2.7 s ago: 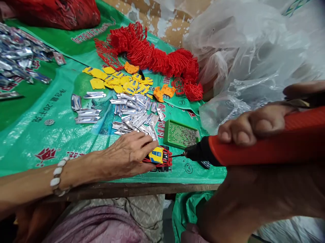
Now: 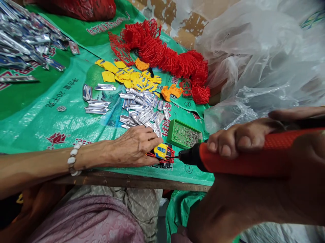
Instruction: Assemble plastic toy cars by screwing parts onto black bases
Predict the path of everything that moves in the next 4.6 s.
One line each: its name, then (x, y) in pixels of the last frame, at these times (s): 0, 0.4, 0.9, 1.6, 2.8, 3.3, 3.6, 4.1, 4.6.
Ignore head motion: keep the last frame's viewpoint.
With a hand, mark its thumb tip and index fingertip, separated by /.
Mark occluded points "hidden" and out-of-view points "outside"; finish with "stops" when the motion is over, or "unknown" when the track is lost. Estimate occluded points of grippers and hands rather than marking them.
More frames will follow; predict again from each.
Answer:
red electric screwdriver: hidden (298, 90) (304, 56) stops
toy car with black base and red frame: (160, 155) (158, 154) (144, 150) (143, 145) hidden (141, 152) (143, 151) (146, 148) (143, 156)
silver side panel: hidden hidden hidden (158, 128) (146, 144) (153, 156) (145, 155) (161, 146) (161, 146)
left hand: (159, 161)/(157, 146) (152, 165)/(163, 141) (142, 157)/(140, 148) (144, 151)/(149, 144) unknown

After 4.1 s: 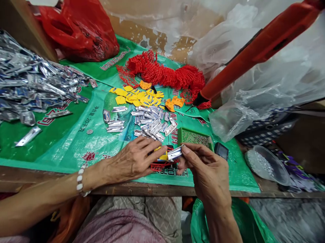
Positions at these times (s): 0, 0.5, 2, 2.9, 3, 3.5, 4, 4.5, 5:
red electric screwdriver: (256, 53) (256, 53) (256, 53) (256, 53) (256, 53) (256, 53) (298, 67) (299, 93) (287, 96)
toy car with black base and red frame: (161, 157) (160, 164) (160, 160) (165, 160) (165, 160) (171, 160) stops
silver side panel: (175, 153) (175, 154) (166, 160) (167, 159) (167, 159) (171, 158) stops
left hand: (158, 171)/(166, 151) (158, 171)/(160, 153) (160, 169)/(165, 148) (165, 161)/(165, 152) (166, 161)/(165, 153) (170, 159)/(170, 153) stops
right hand: (183, 147)/(182, 146) (178, 156)/(179, 147) (171, 168)/(168, 159) (169, 164)/(168, 155) (170, 163)/(169, 156) (227, 108)/(248, 94) (251, 72)/(254, 74) (228, 106)/(241, 92) (226, 108)/(229, 100)

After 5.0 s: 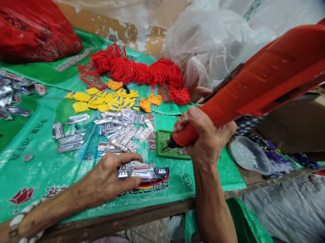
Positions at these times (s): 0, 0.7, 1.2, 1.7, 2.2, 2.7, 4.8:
red electric screwdriver: (254, 84) (241, 97) hidden hidden hidden (233, 103) (176, 139)
toy car with black base and red frame: (143, 175) (144, 171) (145, 171) (145, 171) (147, 173) (146, 173) (148, 169)
silver side panel: (143, 173) (145, 171) (145, 170) (146, 171) (147, 173) (147, 171) (148, 168)
left hand: (140, 176)/(144, 165) (140, 174)/(144, 161) (141, 175)/(145, 162) (141, 174)/(146, 162) (141, 179)/(147, 163) (140, 175)/(145, 158) (139, 174)/(145, 163)
right hand: (187, 106)/(193, 95) (196, 98)/(205, 97) unknown

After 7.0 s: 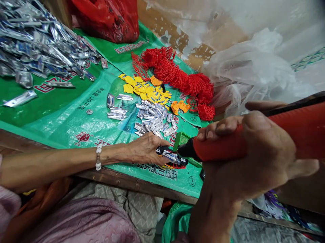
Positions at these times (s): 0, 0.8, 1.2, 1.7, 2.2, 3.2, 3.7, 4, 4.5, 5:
red electric screwdriver: hidden (256, 121) (299, 86) stops
toy car with black base and red frame: (171, 158) (171, 160) (162, 158) (162, 159) (154, 154) (151, 152) stops
silver side panel: (171, 157) (171, 160) (172, 149) hidden hidden hidden hidden hidden hidden hidden
silver side panel: hidden hidden hidden hidden hidden (156, 139) (157, 146) (159, 145) (164, 148) (163, 147)
left hand: (169, 162)/(168, 156) (168, 165)/(167, 156) (167, 148)/(164, 150) (156, 171)/(169, 143) (145, 164)/(153, 146) (147, 162)/(151, 143) (147, 161)/(151, 146) stops

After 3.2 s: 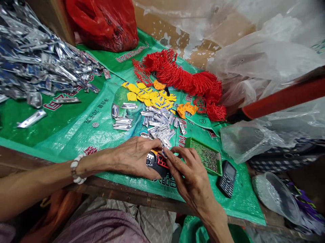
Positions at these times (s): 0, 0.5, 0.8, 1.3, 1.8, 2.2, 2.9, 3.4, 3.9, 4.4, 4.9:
toy car with black base and red frame: (160, 162) (161, 162) (161, 162) (162, 162) (162, 162) (161, 163) (165, 168) (160, 177) (161, 168) (162, 175) (162, 174)
silver side panel: (164, 150) (166, 157) (168, 156) (174, 159) (173, 159) (166, 158) (181, 153) (161, 140) hidden hidden hidden
silver side panel: (115, 111) (115, 111) (115, 111) (115, 111) (115, 111) (115, 111) (115, 111) (115, 111) (115, 111) (111, 108) (173, 152)
left hand: (156, 174)/(159, 153) (157, 173)/(159, 156) (156, 172)/(159, 156) (156, 173)/(158, 156) (157, 174)/(159, 156) (157, 174)/(158, 158) (155, 182)/(157, 159) (155, 194)/(157, 167) (154, 181)/(156, 170) (157, 191)/(158, 166) (153, 185)/(161, 164)
right hand: (170, 161)/(161, 148) (169, 162)/(164, 157) (172, 165)/(162, 162) (171, 162)/(161, 154) (178, 151)/(181, 152) (170, 154)/(175, 161) (185, 149)/(186, 154) (162, 137)/(160, 138) (116, 111)/(122, 116) (113, 110)/(111, 109) (179, 151)/(190, 150)

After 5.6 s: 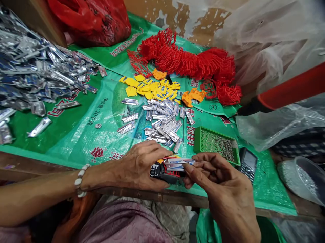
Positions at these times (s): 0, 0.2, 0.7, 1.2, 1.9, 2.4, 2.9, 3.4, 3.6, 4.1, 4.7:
red electric screwdriver: (287, 91) (287, 91) (287, 91) (287, 91) (287, 91) (287, 91) hidden hidden hidden outside outside
toy car with black base and red frame: (168, 170) (168, 171) (168, 170) (168, 171) (171, 169) (176, 166) (185, 167) (193, 167) stops
silver side panel: (179, 165) (178, 164) (175, 165) (176, 167) (172, 166) (177, 163) (187, 163) (198, 164) stops
left hand: (165, 182)/(174, 160) (165, 182)/(174, 161) (167, 183)/(174, 161) (167, 185)/(176, 160) (171, 175)/(175, 160) (175, 166)/(174, 157) (180, 165)/(183, 155) (188, 167)/(206, 164) stops
right hand: (182, 166)/(192, 163) (185, 161)/(192, 161) (180, 163)/(190, 161) (180, 169)/(184, 168) (177, 168)/(177, 168) (221, 162)/(216, 159) (309, 53)/outside (321, 90)/outside (294, 102)/(305, 97) (279, 107)/(290, 97) (276, 106)/(289, 97)

